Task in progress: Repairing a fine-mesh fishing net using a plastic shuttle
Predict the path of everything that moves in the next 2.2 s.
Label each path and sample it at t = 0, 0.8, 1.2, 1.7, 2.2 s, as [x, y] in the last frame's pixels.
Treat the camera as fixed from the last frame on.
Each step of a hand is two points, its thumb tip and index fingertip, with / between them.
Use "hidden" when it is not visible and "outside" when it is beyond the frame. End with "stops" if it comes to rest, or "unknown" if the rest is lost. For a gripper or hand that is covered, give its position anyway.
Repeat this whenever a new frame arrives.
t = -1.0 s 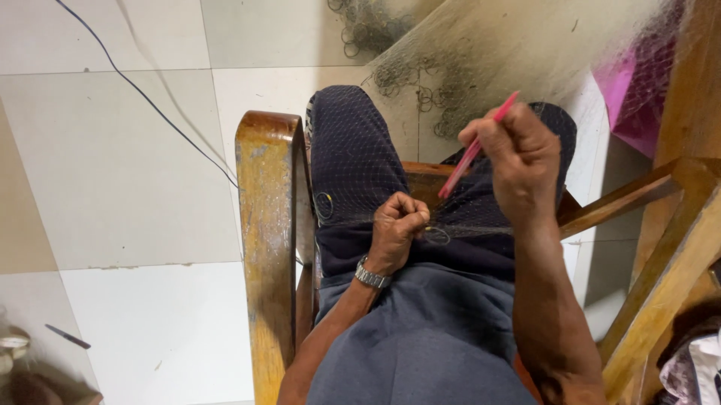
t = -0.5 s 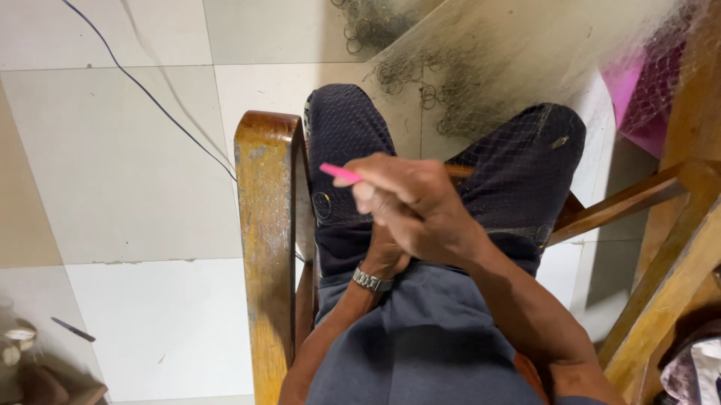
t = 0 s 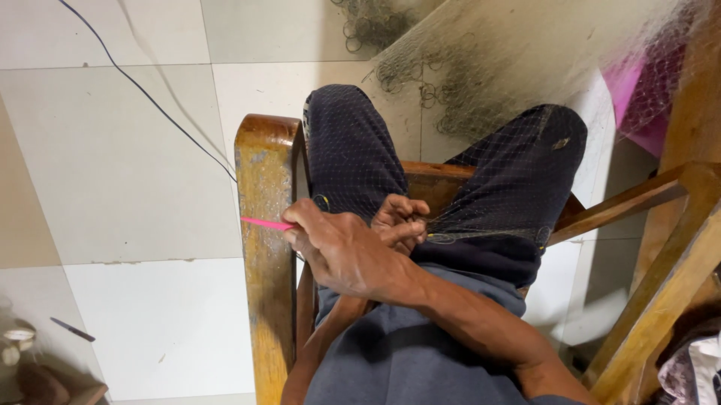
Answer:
pink plastic netting shuttle: [277, 225] [286, 232] [286, 208] [297, 225] [306, 247]
fine-mesh fishing net: [496, 96] [503, 96] [507, 101] stops
left hand: [421, 228]/[407, 211] [426, 221]/[416, 206] [405, 212]/[414, 215] [388, 196]/[418, 211] [409, 228]/[413, 212]
right hand: [289, 238]/[284, 227] [318, 230]/[303, 225] [331, 219]/[303, 201] [333, 233]/[311, 220] [349, 228]/[321, 220]

